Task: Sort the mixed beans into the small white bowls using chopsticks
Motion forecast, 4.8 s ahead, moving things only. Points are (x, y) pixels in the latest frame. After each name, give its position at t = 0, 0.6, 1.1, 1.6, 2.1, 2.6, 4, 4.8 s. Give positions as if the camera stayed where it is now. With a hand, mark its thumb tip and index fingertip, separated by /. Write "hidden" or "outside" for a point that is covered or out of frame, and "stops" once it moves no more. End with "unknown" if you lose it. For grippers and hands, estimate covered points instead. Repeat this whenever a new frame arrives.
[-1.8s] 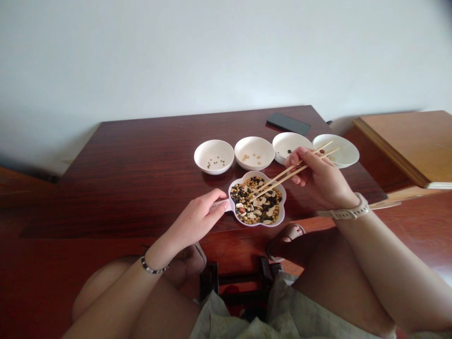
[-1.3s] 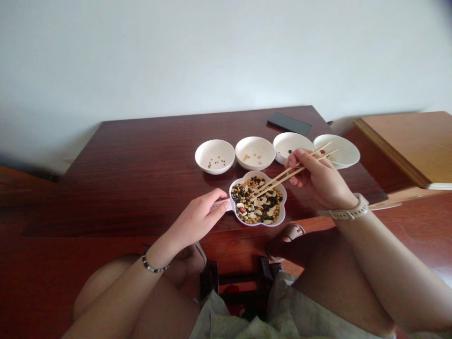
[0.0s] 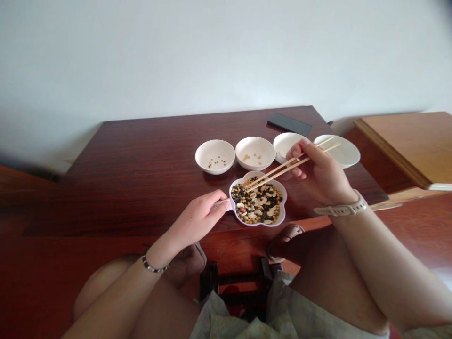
pair of wooden chopsticks: (292, 165) (285, 151) (278, 147) (288, 161) (296, 168) (284, 172) (300, 162) (351, 139)
right hand: (301, 138)/(299, 157) (297, 124)/(292, 144) (291, 124)/(283, 143) (295, 136)/(290, 154) (292, 152)/(289, 167) (283, 154)/(282, 169) (305, 141)/(303, 157) (358, 130)/(352, 136)

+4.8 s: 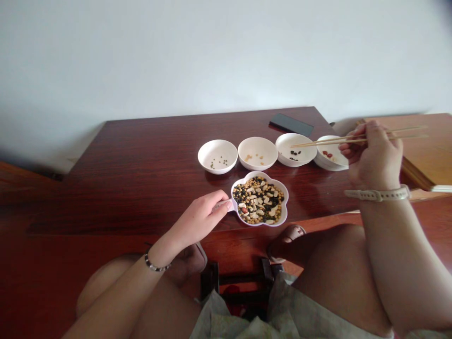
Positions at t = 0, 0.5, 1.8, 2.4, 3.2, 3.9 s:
pair of wooden chopsticks: (359, 138) (338, 146) (298, 166) (290, 172) (289, 174) (287, 176)
right hand: (365, 129)/(359, 135) (347, 126)/(347, 139) (296, 149)/(295, 165) (285, 155)/(283, 172) (289, 153)/(289, 169) (284, 156)/(283, 173)

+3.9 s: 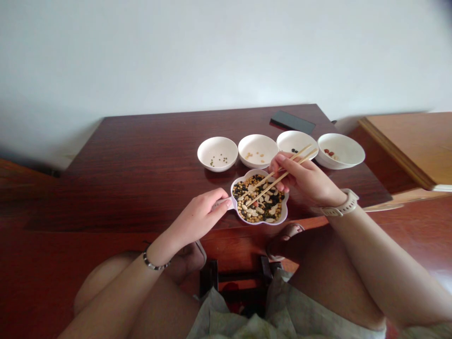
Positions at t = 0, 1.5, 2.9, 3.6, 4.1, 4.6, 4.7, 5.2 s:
pair of wooden chopsticks: (280, 176) (281, 176) (290, 171) (379, 147) (369, 150) (359, 153) (357, 154) (313, 168)
left hand: (232, 201)/(227, 210) (232, 201)/(226, 211) (232, 201)/(226, 212) (219, 201)/(214, 211) (221, 201)/(220, 207) (225, 197)/(220, 204) (226, 196)/(222, 203) (226, 197)/(225, 203)
right hand: (278, 156)/(276, 173) (280, 156)/(278, 173) (293, 149)/(293, 166) (397, 128)/(399, 139) unknown

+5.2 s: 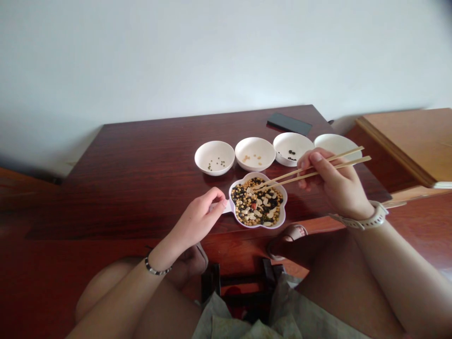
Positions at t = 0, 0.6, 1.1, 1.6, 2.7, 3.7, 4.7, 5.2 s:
pair of wooden chopsticks: (311, 170) (297, 175) (298, 175) (304, 172) hidden (351, 156) (299, 176) (301, 176)
right hand: (311, 154)/(305, 170) (297, 162)/(290, 178) (299, 160)/(291, 176) (308, 154)/(300, 172) unknown

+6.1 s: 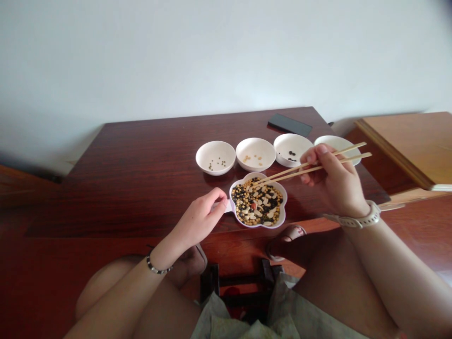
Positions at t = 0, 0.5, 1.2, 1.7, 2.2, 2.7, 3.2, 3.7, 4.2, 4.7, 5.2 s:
pair of wooden chopsticks: (309, 167) (321, 154) (319, 159) (304, 165) (298, 168) (293, 170) (300, 168) (315, 157) (317, 156) (281, 169) (262, 168)
left hand: (227, 200)/(227, 208) (226, 201)/(226, 208) (227, 200)/(227, 208) (228, 201)/(226, 208) (228, 200)/(227, 208) (228, 200)/(227, 207) (228, 201)/(227, 208) (229, 201)/(227, 208) (228, 200)/(228, 208) (227, 196)/(229, 187) (223, 194)/(224, 179)
right hand: (318, 146)/(312, 163) (328, 135)/(314, 151) (324, 139)/(316, 155) (308, 147)/(298, 164) (299, 152)/(291, 167) (297, 154)/(290, 170) (304, 149)/(296, 166) (326, 138)/(317, 154) (327, 138)/(317, 152) (279, 158)/(272, 171) (257, 157)/(254, 171)

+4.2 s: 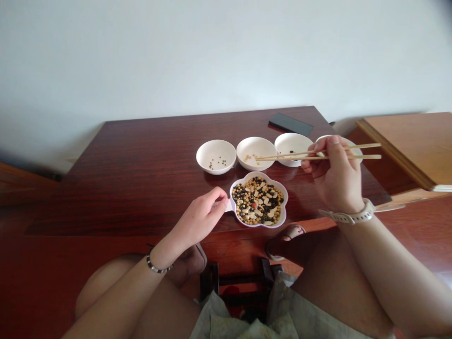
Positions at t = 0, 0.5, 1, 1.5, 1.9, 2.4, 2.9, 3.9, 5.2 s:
pair of wooden chopsticks: (318, 155) (281, 168) (262, 167) (266, 166) (266, 167) (264, 168) (272, 168) (279, 168) (297, 171)
flower-shaped bowl of mixed beans: (258, 200) (258, 200) (258, 200) (258, 200) (258, 200) (258, 200) (258, 200) (259, 202) (263, 218)
left hand: (228, 199)/(227, 207) (227, 196)/(229, 186) (223, 194)/(224, 178) (225, 196)/(226, 182) (224, 196)/(226, 183) (224, 196)/(227, 184) (224, 196)/(227, 183) (229, 200)/(232, 195) (229, 207)/(235, 202)
right hand: (328, 137)/(318, 152) (280, 158)/(272, 170) (257, 156)/(254, 170) (261, 154)/(258, 169) (261, 156)/(258, 170) (259, 157)/(256, 171) (265, 156)/(262, 170) (272, 156)/(268, 171) (294, 157)/(287, 173)

